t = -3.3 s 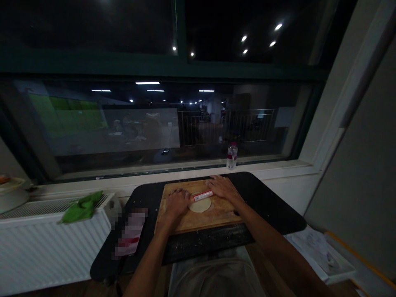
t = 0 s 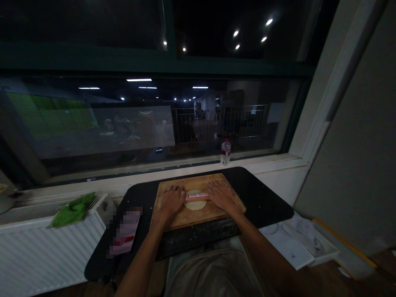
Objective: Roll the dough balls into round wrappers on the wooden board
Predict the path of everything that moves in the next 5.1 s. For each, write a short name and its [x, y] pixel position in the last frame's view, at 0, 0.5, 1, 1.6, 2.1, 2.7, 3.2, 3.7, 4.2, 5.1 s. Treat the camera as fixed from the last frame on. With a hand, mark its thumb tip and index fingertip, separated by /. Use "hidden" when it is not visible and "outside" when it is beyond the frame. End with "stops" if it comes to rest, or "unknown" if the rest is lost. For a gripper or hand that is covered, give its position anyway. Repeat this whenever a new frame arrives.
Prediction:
rolling pin with red and white label: [197, 196] [196, 202] [196, 204] [196, 207] [197, 211] [196, 201] stops
left hand: [184, 195]/[185, 190] [181, 199]/[183, 195] [181, 200]/[182, 195] [181, 203]/[183, 198] [181, 207]/[183, 201] [184, 196]/[184, 189] [190, 198]/[186, 187] [194, 205]/[189, 188] [195, 205]/[189, 188] [200, 206]/[191, 191]
right hand: [208, 188]/[207, 184] [210, 193]/[210, 192] [211, 199]/[209, 193] [212, 204]/[209, 196] [212, 210]/[209, 200] [208, 190]/[206, 188] [201, 198]/[201, 186] [202, 209]/[199, 190] stops

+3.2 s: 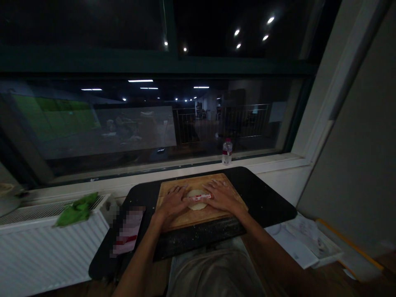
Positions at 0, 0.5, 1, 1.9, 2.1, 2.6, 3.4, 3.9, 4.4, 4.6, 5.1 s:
rolling pin with red and white label: [197, 198] [198, 199] [198, 200] [198, 201] [198, 200] [198, 202] [196, 207] [198, 211] [196, 202] [195, 199] [195, 197]
left hand: [191, 198]/[188, 187] [196, 205]/[191, 188] [197, 205]/[191, 188] [202, 206]/[193, 191] [200, 207]/[195, 191] [188, 194]/[187, 189] [184, 200]/[186, 195] [184, 206]/[185, 198] [184, 198]/[186, 189] [185, 194]/[184, 185] [183, 191]/[183, 189]
right hand: [202, 198]/[202, 186] [204, 209]/[201, 190] [203, 207]/[201, 191] [202, 208]/[202, 193] [200, 209]/[201, 193] [202, 208]/[203, 192] [208, 205]/[205, 196] [209, 213]/[206, 201] [206, 194]/[204, 190] [204, 188]/[203, 186] [204, 189]/[204, 190]

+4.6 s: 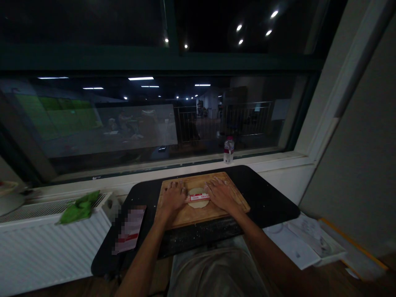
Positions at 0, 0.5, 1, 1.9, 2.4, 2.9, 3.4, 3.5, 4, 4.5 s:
rolling pin with red and white label: [197, 197] [197, 195] [198, 197] [198, 197] [198, 196] [196, 201] [197, 205] [196, 207] [196, 204] [196, 202]
left hand: [186, 192]/[186, 184] [184, 189]/[184, 187] [203, 207]/[202, 195] [202, 204]/[199, 184] [191, 188]/[193, 181] [187, 197]/[187, 191] [187, 201]/[188, 193] [187, 203]/[188, 194] [187, 200]/[188, 192] [186, 196]/[187, 189]
right hand: [205, 186]/[204, 184] [205, 187]/[205, 189] [205, 206]/[201, 193] [203, 206]/[200, 192] [206, 191]/[203, 191] [206, 199]/[204, 192] [208, 206]/[203, 197] [209, 208]/[203, 199] [209, 203]/[204, 196] [208, 198]/[203, 192]

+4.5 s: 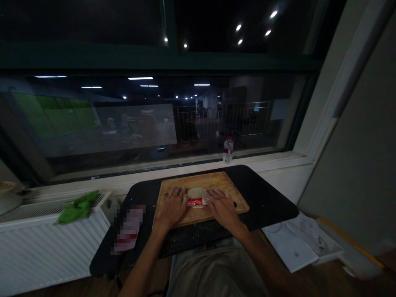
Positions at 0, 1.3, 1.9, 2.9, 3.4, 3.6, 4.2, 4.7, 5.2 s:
left hand: [185, 197]/[187, 189] [199, 206]/[197, 198] [201, 206]/[195, 190] [190, 201]/[192, 194] [189, 202]/[191, 193] [189, 195]/[190, 189] [198, 205]/[197, 193] [200, 204]/[199, 196] [199, 204]/[199, 196]
right hand: [207, 199]/[202, 192] [203, 206]/[203, 197] [205, 206]/[202, 193] [205, 204]/[199, 198] [206, 205]/[199, 198] [205, 198]/[200, 193] [205, 205]/[200, 196] [203, 206]/[200, 196] [202, 207]/[200, 195]

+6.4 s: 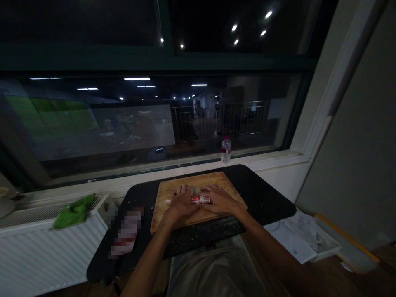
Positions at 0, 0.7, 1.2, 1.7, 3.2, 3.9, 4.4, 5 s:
rolling pin with red and white label: [195, 200] [194, 200] [194, 204] [194, 207] [193, 205] [193, 201] [194, 209] [193, 203]
left hand: [199, 204]/[193, 187] [187, 193]/[189, 186] [183, 199]/[184, 190] [183, 204]/[184, 194] [182, 198]/[184, 191] [183, 195]/[183, 189] [182, 201]/[183, 194] [182, 198]/[180, 190]
right hand: [201, 206]/[196, 198] [203, 192]/[200, 189] [204, 199]/[202, 190] [206, 205]/[202, 193] [203, 204]/[204, 191] [201, 189]/[199, 181] [204, 207]/[205, 193] [202, 196]/[201, 187]

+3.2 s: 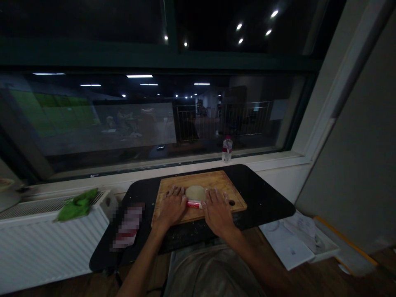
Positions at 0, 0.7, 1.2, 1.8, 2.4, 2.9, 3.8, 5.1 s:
rolling pin with red and white label: [194, 203] [194, 198] [194, 206] [193, 201] [194, 196] [200, 172] [198, 177] [197, 179]
left hand: [183, 196]/[185, 189] [184, 193]/[184, 187] [183, 198]/[184, 192] [183, 195]/[181, 187] [185, 189]/[184, 182] [205, 201]/[201, 185] [203, 200]/[197, 189] [197, 203]/[193, 186]
right hand: [204, 202]/[204, 189] [202, 187]/[200, 179] [204, 205]/[205, 191] [203, 194]/[202, 185] [201, 199]/[197, 191] [210, 179]/[207, 173] [208, 182]/[205, 176] [207, 184]/[204, 178]

